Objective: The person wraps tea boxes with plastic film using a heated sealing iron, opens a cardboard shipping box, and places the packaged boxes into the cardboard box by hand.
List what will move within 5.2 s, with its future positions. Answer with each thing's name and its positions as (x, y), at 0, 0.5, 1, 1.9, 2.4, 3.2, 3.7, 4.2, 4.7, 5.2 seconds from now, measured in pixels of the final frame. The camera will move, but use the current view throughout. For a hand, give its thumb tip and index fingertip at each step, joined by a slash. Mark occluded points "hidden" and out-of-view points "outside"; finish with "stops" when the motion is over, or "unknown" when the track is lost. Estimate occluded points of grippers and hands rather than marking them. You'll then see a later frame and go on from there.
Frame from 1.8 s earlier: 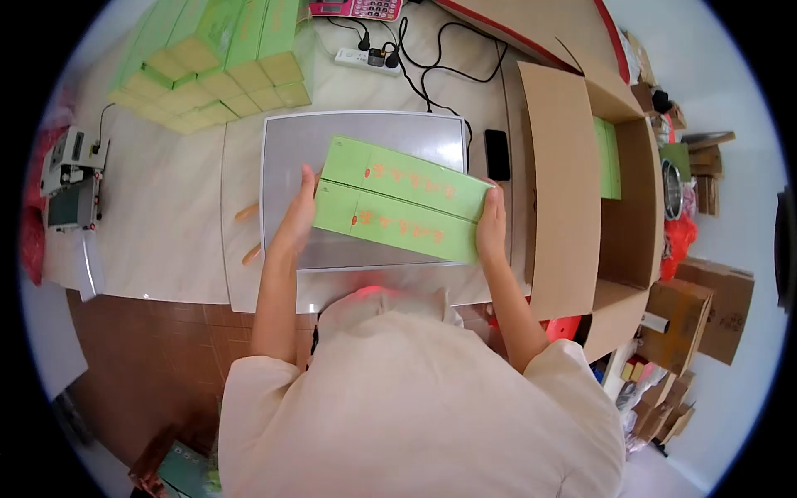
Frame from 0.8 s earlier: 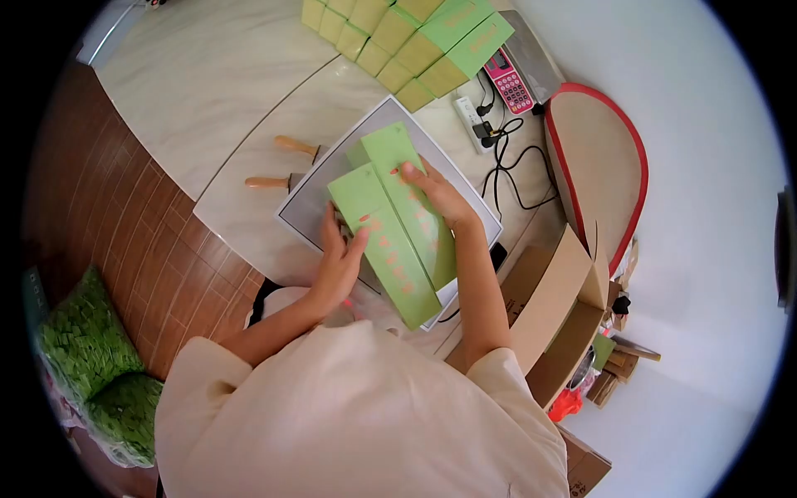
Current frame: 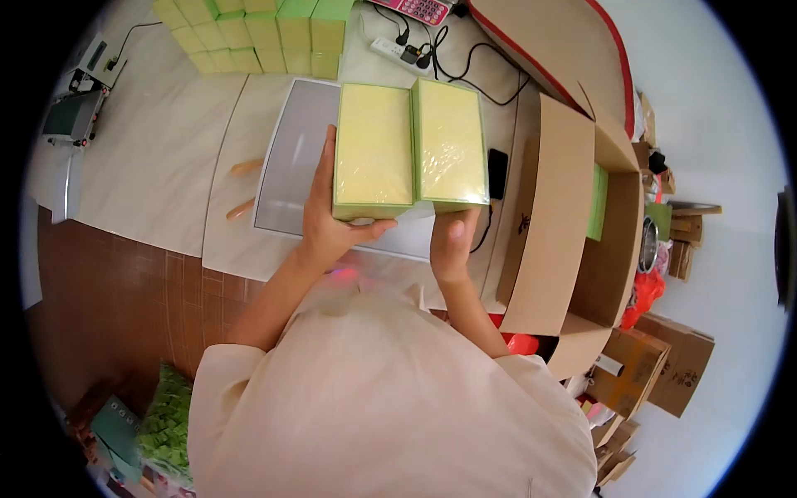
long green tea box: (374, 152) (366, 163) (366, 164) (366, 163) (360, 171) (335, 242) (277, 214) (358, 226) (363, 231) (359, 236)
long green tea box: (450, 146) (435, 168) (434, 167) (432, 169) (429, 187) (414, 241) (444, 261) (458, 288) stops
left hand: (393, 221)/(330, 138) (383, 227)/(329, 159) (365, 235)/(328, 164) (302, 166)/(306, 128) (316, 136)/(337, 121) (334, 219)/(361, 219) (253, 208)/(244, 176) (364, 249)/(388, 200) (362, 253)/(392, 207) (362, 263)/(390, 216)
right hand: (456, 225)/(459, 166) (459, 242)/(468, 194) (467, 244)/(468, 192) (483, 196)/(466, 169) (461, 174)/(446, 158) (430, 210)/(397, 209) (489, 254)/(449, 238) (512, 291)/(481, 265) (505, 295)/(476, 270) (506, 295)/(479, 268)

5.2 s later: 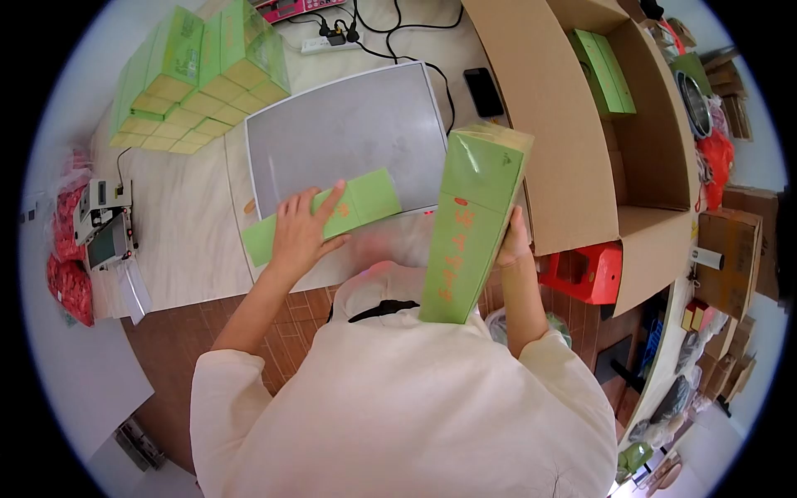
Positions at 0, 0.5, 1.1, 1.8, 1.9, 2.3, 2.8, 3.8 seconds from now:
long green tea box: (321, 215) (320, 221) (233, 230) (248, 228) (237, 221) (273, 226) (286, 219) (304, 219)
long green tea box: (472, 225) (470, 229) (445, 215) (435, 206) (438, 205) (453, 205) (455, 207) (447, 213)
left hand: (344, 237)/(340, 185) (343, 242)/(344, 190) (179, 239)/(210, 204) (191, 246)/(225, 210) (201, 240)/(220, 208) (301, 240)/(280, 192) (314, 236)/(298, 184) (333, 238)/(324, 185)
right hand: (517, 210)/(480, 193) (512, 211)/(474, 193) (487, 191)/(450, 183) (470, 181)/(438, 175) (481, 180)/(443, 173) (492, 181)/(461, 172) (496, 183)/(463, 174) (490, 194)/(456, 177)

